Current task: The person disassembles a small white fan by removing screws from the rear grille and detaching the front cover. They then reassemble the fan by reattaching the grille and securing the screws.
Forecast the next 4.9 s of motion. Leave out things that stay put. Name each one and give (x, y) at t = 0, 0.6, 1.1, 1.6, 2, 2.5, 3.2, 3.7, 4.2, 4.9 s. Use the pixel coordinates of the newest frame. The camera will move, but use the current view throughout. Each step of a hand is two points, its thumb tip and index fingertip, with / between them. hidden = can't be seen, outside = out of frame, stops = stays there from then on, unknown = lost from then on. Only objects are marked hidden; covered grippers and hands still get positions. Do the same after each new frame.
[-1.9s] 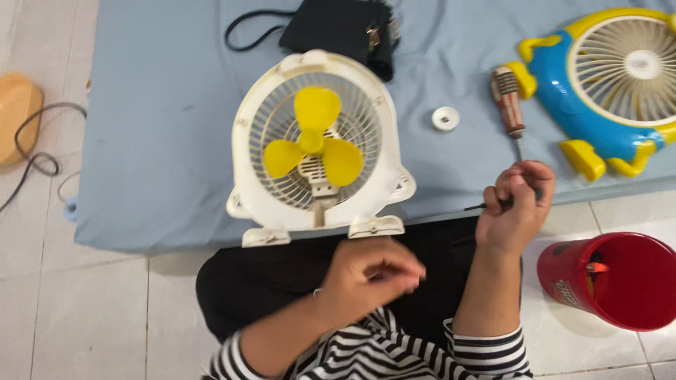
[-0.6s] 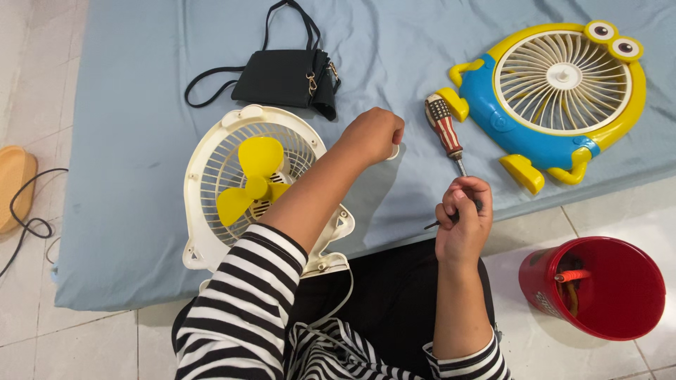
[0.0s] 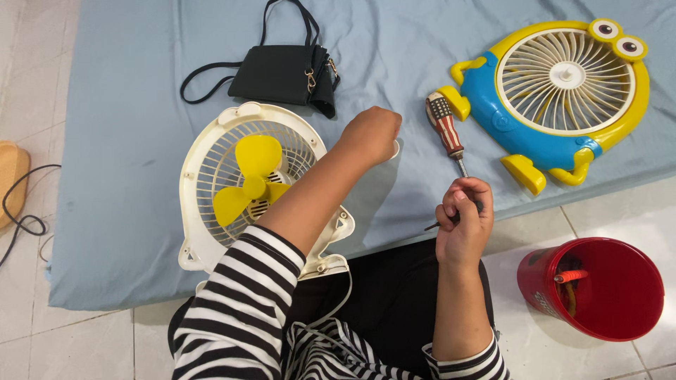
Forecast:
white fan body with yellow blades: (258, 192) (258, 192) (258, 192) (258, 192) (258, 199) (266, 205) (237, 226) (243, 214) stops
small black screwdriver: (453, 218) (454, 220) (451, 220) (436, 229) (394, 231) (404, 234) (391, 190) (293, 204) (295, 211) (283, 217)
left hand: (384, 141)/(389, 138) (380, 143)/(387, 138) (389, 140)/(390, 129) (342, 307)/(337, 273) (234, 288)/(203, 263) (286, 326)/(258, 297) (236, 287)/(216, 260) (260, 246)/(249, 209) (243, 236)/(244, 218) (255, 240)/(244, 219)
right hand: (458, 192)/(462, 184) (457, 194)/(460, 185) (457, 196)/(462, 184) (438, 202)/(432, 183) (379, 229)/(376, 200) (402, 208)/(397, 188) (399, 190)/(397, 169) (297, 210)/(296, 185) (299, 219)/(297, 200) (287, 228)/(282, 210)

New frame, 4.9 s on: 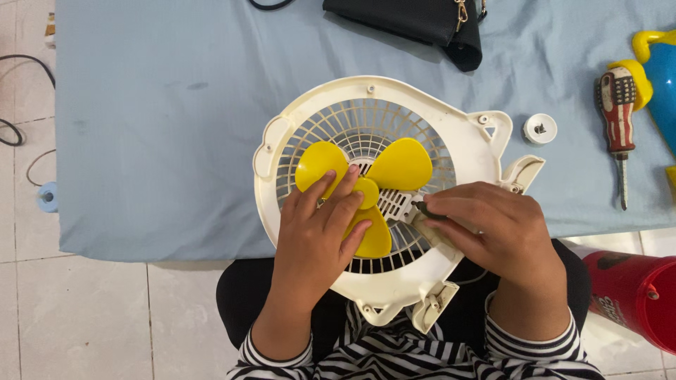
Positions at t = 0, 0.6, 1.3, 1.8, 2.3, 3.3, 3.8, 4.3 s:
white fan body with yellow blades: (368, 191) (372, 190) (372, 189) (373, 189) (373, 193) (375, 194) (376, 197) (382, 205)
left hand: (368, 224)/(356, 197) (373, 224)/(361, 197) (372, 225)/(363, 196) (373, 224)/(365, 194) (371, 225)/(362, 195) (374, 225)/(364, 194) (374, 229)/(365, 198) (394, 232)/(381, 205)
right hand: (427, 222)/(436, 203) (433, 238)/(426, 221) (432, 227)/(431, 207) (435, 229)/(426, 210) (414, 224)/(425, 202) (423, 227)/(435, 210) (427, 228)/(422, 203) (422, 224)/(435, 204)

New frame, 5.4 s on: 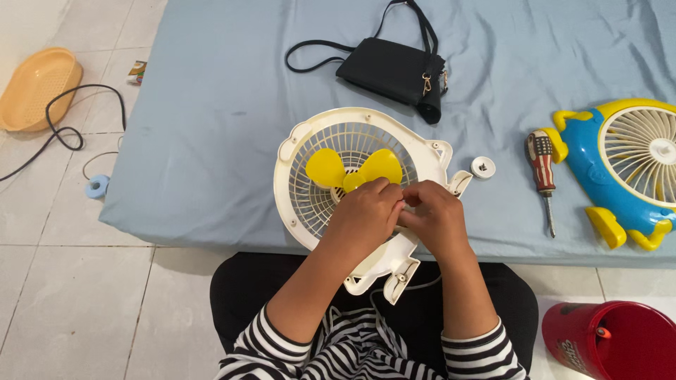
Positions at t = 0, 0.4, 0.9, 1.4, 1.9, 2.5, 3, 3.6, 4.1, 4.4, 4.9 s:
white fan body with yellow blades: (359, 188) (358, 186) (355, 185) (355, 185) (355, 185) (353, 185) (354, 183) (354, 182) (349, 183) stops
small black screwdriver: (408, 203) (407, 201) (410, 199) (406, 198) (408, 197) (410, 196) (403, 198) (404, 199) (400, 194) (398, 193) (390, 196)
left hand: (403, 204)/(397, 201) (406, 201)/(396, 195) (409, 200)/(399, 194) (397, 204)/(403, 196) (401, 205)/(396, 196) (399, 200)/(394, 190) (391, 207)/(401, 193) (390, 206)/(395, 192) (392, 200)/(400, 188) (395, 204)/(391, 190) (395, 204)/(397, 182)
right hand: (395, 209)/(405, 194) (394, 207)/(402, 190) (395, 203)/(404, 193) (400, 209)/(399, 191) (392, 205)/(397, 189) (392, 205)/(400, 189) (399, 212)/(393, 193) (388, 209)/(394, 190) (395, 204)/(398, 171) (388, 203)/(395, 173) (392, 204)/(399, 178)

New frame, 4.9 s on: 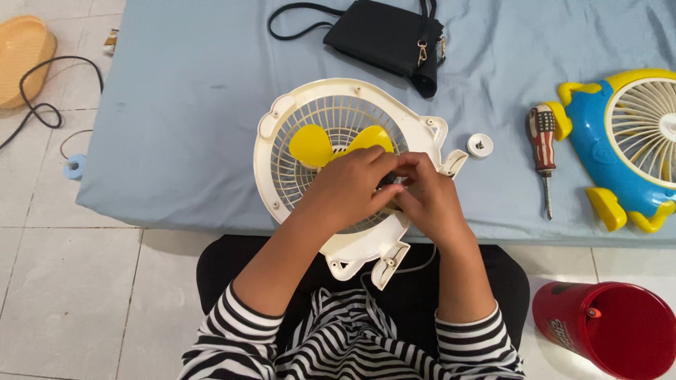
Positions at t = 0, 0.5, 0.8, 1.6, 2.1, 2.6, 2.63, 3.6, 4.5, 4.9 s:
left hand: (395, 189)/(397, 165) (399, 194)/(393, 182) (403, 192)/(398, 166) (401, 194)/(396, 174) (399, 193)/(397, 172) (394, 194)/(398, 180) (396, 194)/(397, 179) (388, 192)/(394, 177) (384, 193)/(393, 168) (391, 196)/(392, 183)
right hand: (392, 188)/(399, 159) (385, 193)/(401, 158) (390, 192)/(401, 157) (392, 196)/(403, 148) (379, 195)/(406, 139) (386, 197)/(404, 142) (384, 197)/(403, 143) (387, 193)/(417, 146) (386, 195)/(412, 153) (385, 197)/(407, 154)

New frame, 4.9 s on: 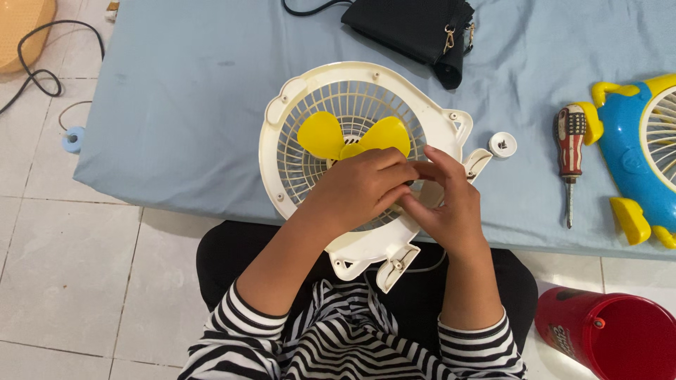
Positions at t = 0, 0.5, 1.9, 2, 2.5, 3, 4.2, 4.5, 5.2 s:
small black screwdriver: (409, 183) (362, 180) hidden hidden hidden (362, 210) (392, 186) stops
screwdriver with American flag handle: (570, 154) (551, 138) (418, 187) (420, 190) (644, 151) (542, 140) stops
left hand: (408, 194)/(410, 179) (355, 189)/(343, 169) (342, 226)/(328, 208) (343, 226)/(330, 208) (348, 228)/(342, 210) (366, 223)/(379, 202) (353, 219)/(356, 178) stops
right hand: (400, 192)/(429, 149) (555, 150)/(587, 134) (407, 189)/(418, 167) (408, 195)/(410, 174) (631, 159)/(656, 146) (521, 157)/(546, 141) (387, 194)/(398, 172) (384, 199)/(394, 177) (384, 201)/(396, 179)

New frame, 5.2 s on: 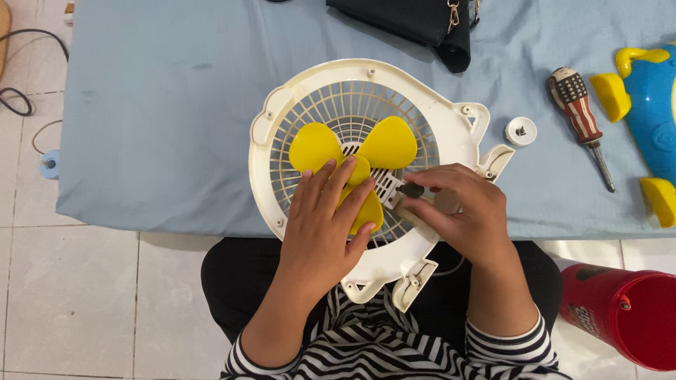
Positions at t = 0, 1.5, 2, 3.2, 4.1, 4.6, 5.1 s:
small black screwdriver: (411, 190) (423, 197) (406, 200) (405, 207) (419, 205) (421, 202) (410, 200)
left hand: (372, 227)/(370, 182) (373, 227)/(370, 182) (374, 229)/(373, 183) (372, 227)/(373, 183) (414, 216)/(421, 206) (417, 212)/(419, 203) (424, 208)/(406, 204)
right hand: (405, 204)/(417, 180) (427, 204)/(439, 193) (410, 209)/(417, 197) (407, 223)/(414, 206) (406, 207)/(422, 187) (408, 203)/(421, 193) (413, 207)/(418, 187)

